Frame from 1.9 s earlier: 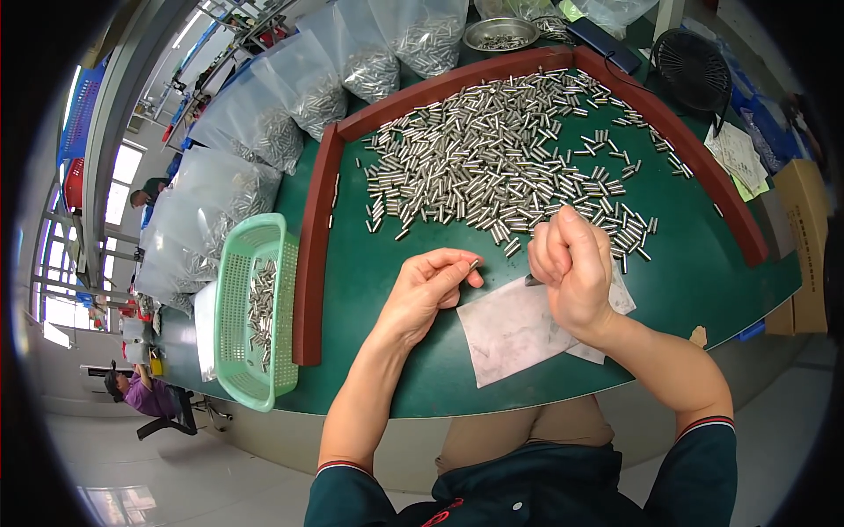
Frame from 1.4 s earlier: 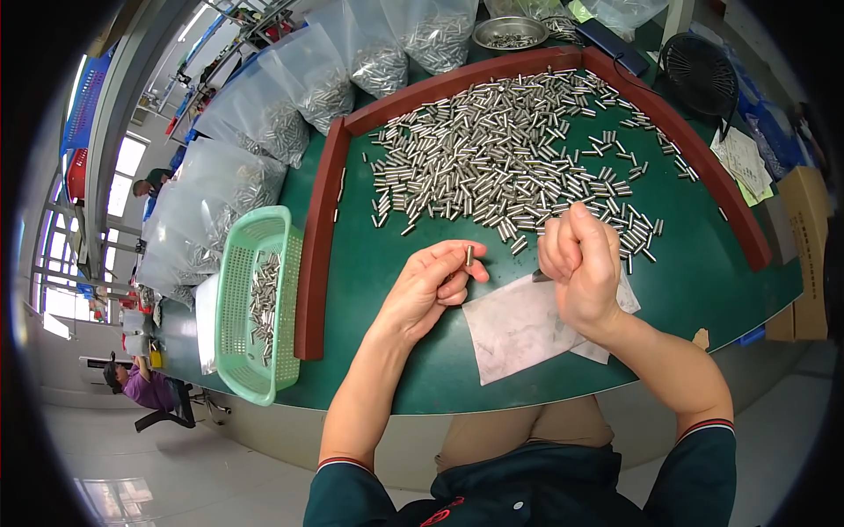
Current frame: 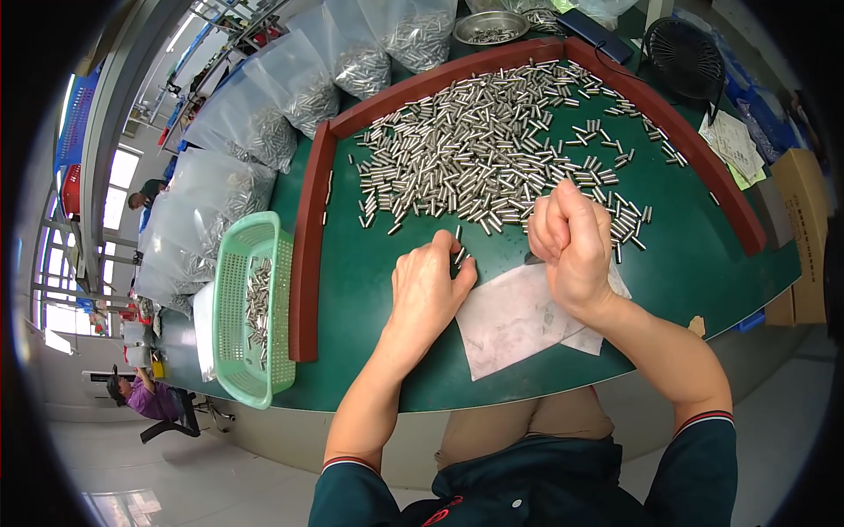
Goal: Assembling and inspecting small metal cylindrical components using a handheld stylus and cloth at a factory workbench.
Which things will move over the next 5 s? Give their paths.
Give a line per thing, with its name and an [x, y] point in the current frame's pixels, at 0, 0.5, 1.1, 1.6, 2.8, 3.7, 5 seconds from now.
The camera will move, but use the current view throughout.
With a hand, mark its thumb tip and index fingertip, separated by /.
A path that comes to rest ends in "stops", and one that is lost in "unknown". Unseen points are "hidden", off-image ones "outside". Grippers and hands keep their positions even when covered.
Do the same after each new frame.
dark pointed metal hand tool: [533, 260] [527, 271] [520, 285] [519, 290] [504, 303] [498, 307] hidden
small silver metal cylinder: [459, 256] [456, 246] [453, 235] [469, 264] [487, 307] [483, 308] [452, 258]
left hand: [468, 261]/[447, 260] [454, 259]/[450, 254] [452, 245]/[451, 236] [465, 272]/[463, 266] [483, 319]/[477, 309] [482, 315]/[471, 309] [446, 252]/[472, 256]
right hand: [562, 185]/[564, 242] [528, 225]/[541, 277] [527, 216]/[540, 270] [530, 220]/[542, 273] [523, 231]/[539, 289] [510, 246]/[526, 295] unknown

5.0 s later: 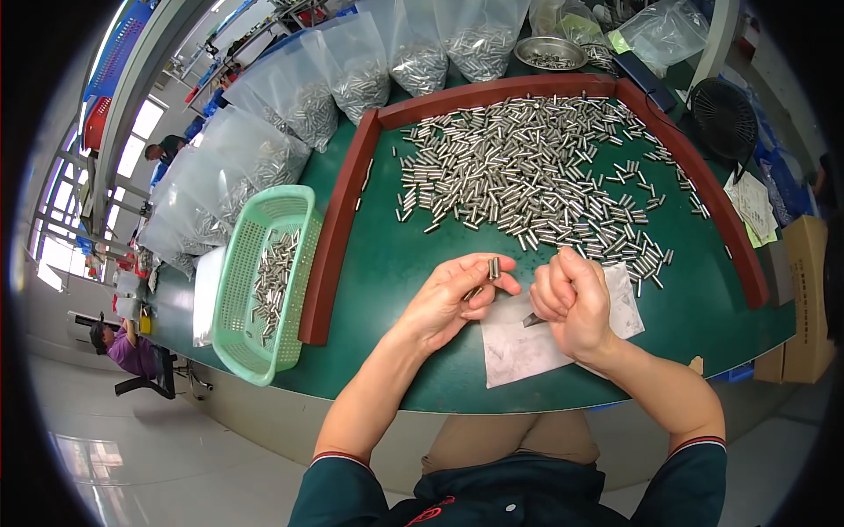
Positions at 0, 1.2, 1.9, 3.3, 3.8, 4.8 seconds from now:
small silver metal cylinder: [494, 267] [467, 246] hidden hidden hidden hidden
small silver metal cylinder: [433, 228] [433, 228] [433, 228] [471, 248] [510, 325] [514, 327]
left hand: [484, 261]/[506, 269] [459, 240]/[466, 250] [417, 216]/[414, 233] [463, 251]/[474, 250] [507, 335]/[496, 326] [504, 333]/[494, 328]

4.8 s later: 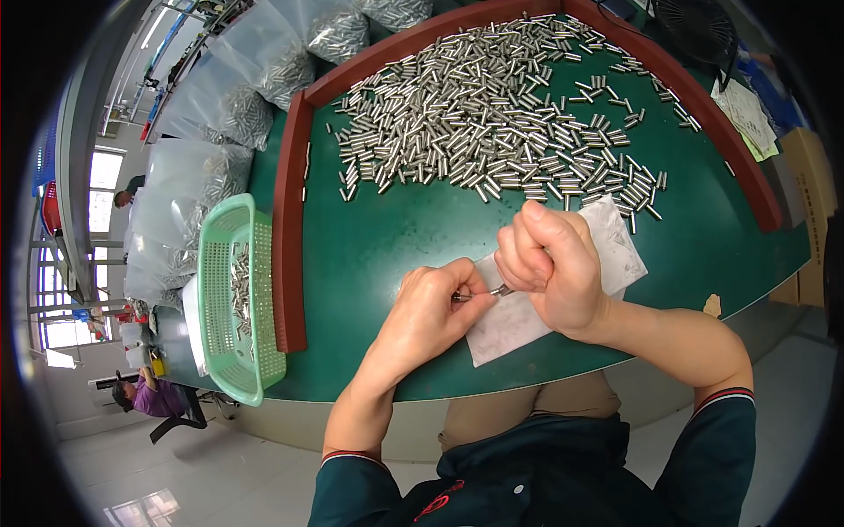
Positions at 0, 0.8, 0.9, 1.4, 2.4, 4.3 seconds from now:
small silver metal cylinder: [491, 292] [492, 292] [469, 260] [424, 246] [426, 220] hidden
left hand: [483, 299]/[470, 296] [482, 297]/[468, 296] [464, 265]/[458, 275] [409, 213]/[432, 234] [412, 223]/[415, 217] [276, 228]/[270, 226]

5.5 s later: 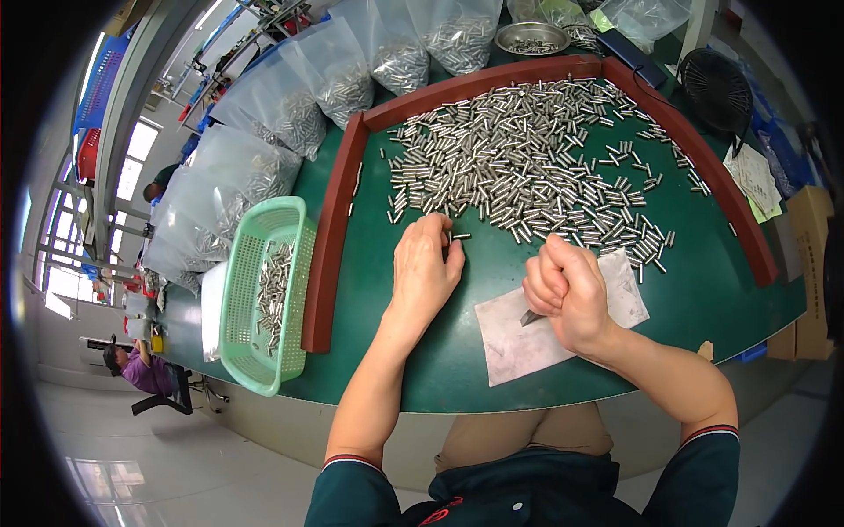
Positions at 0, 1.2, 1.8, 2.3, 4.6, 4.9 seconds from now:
small silver metal cylinder: hidden hidden hidden hidden [460, 240] [510, 315]
left hand: [453, 244]/[445, 233] [467, 246]/[475, 246] [434, 204]/[441, 218] [461, 233]/[453, 236] [458, 248]/[465, 245] [506, 324]/[496, 315]

